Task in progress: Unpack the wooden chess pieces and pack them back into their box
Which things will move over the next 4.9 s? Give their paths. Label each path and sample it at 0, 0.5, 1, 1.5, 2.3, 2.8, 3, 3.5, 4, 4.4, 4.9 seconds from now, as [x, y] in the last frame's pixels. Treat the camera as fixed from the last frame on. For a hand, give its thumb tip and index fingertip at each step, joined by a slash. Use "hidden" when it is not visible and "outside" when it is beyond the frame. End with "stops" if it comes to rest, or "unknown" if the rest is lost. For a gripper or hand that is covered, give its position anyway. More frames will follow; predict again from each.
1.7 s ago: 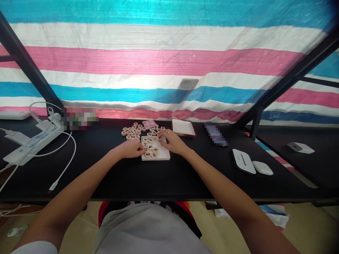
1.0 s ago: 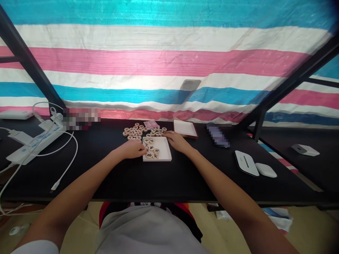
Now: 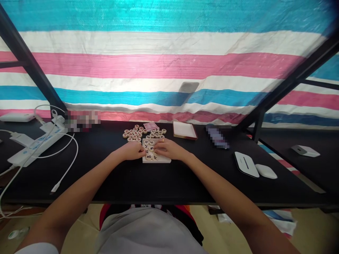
round wooden chess piece: [156, 152] [156, 150] [156, 150] [155, 148] [167, 135] [168, 136] [168, 136] [164, 135] [161, 133] stops
right hand: [155, 151]/[153, 151] [156, 148]/[155, 149] [157, 148]/[153, 147] [156, 150]/[154, 148] [166, 136]/[166, 134] [167, 138]/[167, 138] [167, 138]/[167, 138] [168, 138]/[161, 137] [165, 138]/[163, 137] [159, 146]/[155, 144] [160, 147]/[153, 143]

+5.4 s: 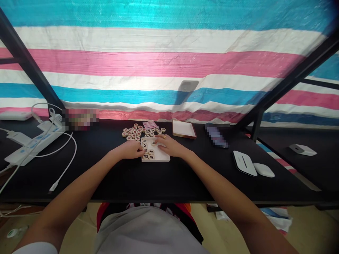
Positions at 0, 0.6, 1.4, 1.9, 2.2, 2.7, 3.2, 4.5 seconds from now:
round wooden chess piece: [153, 142] [158, 144] [167, 134] [166, 135] [165, 135] [163, 134] [163, 135] hidden
round wooden chess piece: [151, 152] [151, 152] [151, 152] [151, 152] [151, 152] [151, 152] [153, 151] [167, 136]
right hand: [159, 146]/[153, 143] [158, 147]/[153, 142] [167, 136]/[165, 132] [166, 139]/[165, 135] [166, 138]/[162, 137] [166, 136]/[162, 134] [155, 153]/[150, 152] [166, 138]/[167, 138]

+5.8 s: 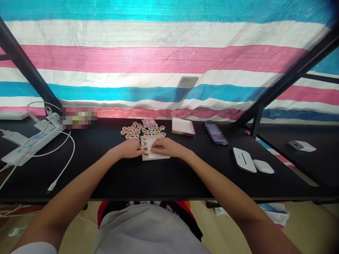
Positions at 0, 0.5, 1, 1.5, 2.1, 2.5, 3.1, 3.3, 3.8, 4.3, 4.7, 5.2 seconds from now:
round wooden chess piece: [146, 155] [146, 155] [147, 154] [150, 153] [162, 138] [167, 132] [168, 132] [166, 131] stops
round wooden chess piece: [153, 151] [153, 148] hidden hidden [153, 142] [153, 142] [153, 142] [153, 142] [153, 142] [154, 142] [156, 141] [173, 131]
right hand: [152, 152]/[151, 150] [153, 152]/[150, 148] [153, 156]/[146, 151] [155, 157]/[147, 153] [158, 139]/[156, 133] [167, 132]/[168, 132] [167, 133]/[165, 133] [168, 131]/[164, 131] [155, 146]/[150, 145] [155, 146]/[154, 146] [157, 143]/[156, 144] [171, 131]/[170, 130]

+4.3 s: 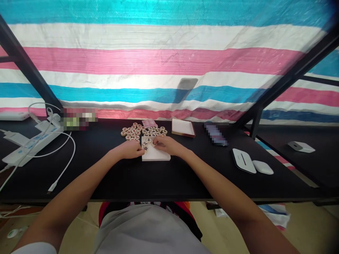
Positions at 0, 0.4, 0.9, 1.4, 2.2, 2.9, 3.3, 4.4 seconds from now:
round wooden chess piece: [154, 143] [156, 141] [172, 131] [169, 135] [168, 134] stops
round wooden chess piece: [145, 148] [145, 148] [145, 148] [145, 148] [145, 148] [145, 148] [146, 148] [152, 148]
right hand: [155, 147]/[154, 146] [157, 144]/[156, 144] [171, 132]/[170, 131] [167, 136]/[168, 135] [166, 137]/[166, 135] [166, 134]/[162, 131] [153, 150]/[146, 148] [152, 151]/[150, 149]

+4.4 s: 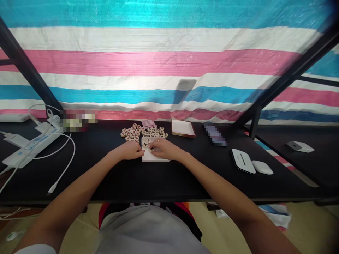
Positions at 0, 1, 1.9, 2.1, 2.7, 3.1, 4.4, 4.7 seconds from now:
round wooden chess piece: [151, 148] [170, 137] [167, 135] [167, 136] [166, 133] [166, 134] hidden hidden
round wooden chess piece: [148, 141] [148, 141] [148, 141] [148, 141] [148, 141] [148, 141] [167, 133] [169, 138]
right hand: [152, 152]/[150, 149] [168, 140]/[170, 139] [166, 139]/[167, 138] [166, 139]/[167, 138] [166, 133]/[166, 132] [152, 150]/[146, 146] [164, 135]/[164, 132] [168, 142]/[167, 140]

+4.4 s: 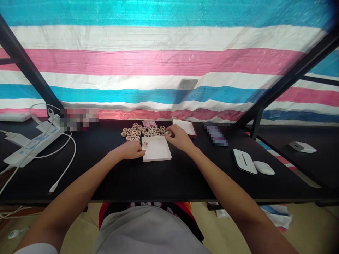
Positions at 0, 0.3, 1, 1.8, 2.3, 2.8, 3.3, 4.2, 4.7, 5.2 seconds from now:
round wooden chess piece: [145, 145] [145, 145] [145, 145] [145, 145] [147, 145] [150, 146] [154, 147] [173, 136] [162, 132] hidden
right hand: [165, 135]/[165, 132] [169, 142]/[169, 140] [166, 141]/[166, 140] [165, 141]/[166, 136] [153, 152]/[147, 149] [154, 151]/[146, 147] [155, 151]/[151, 149] [172, 140]/[170, 137] [160, 131]/[160, 131] [150, 125]/[155, 123]

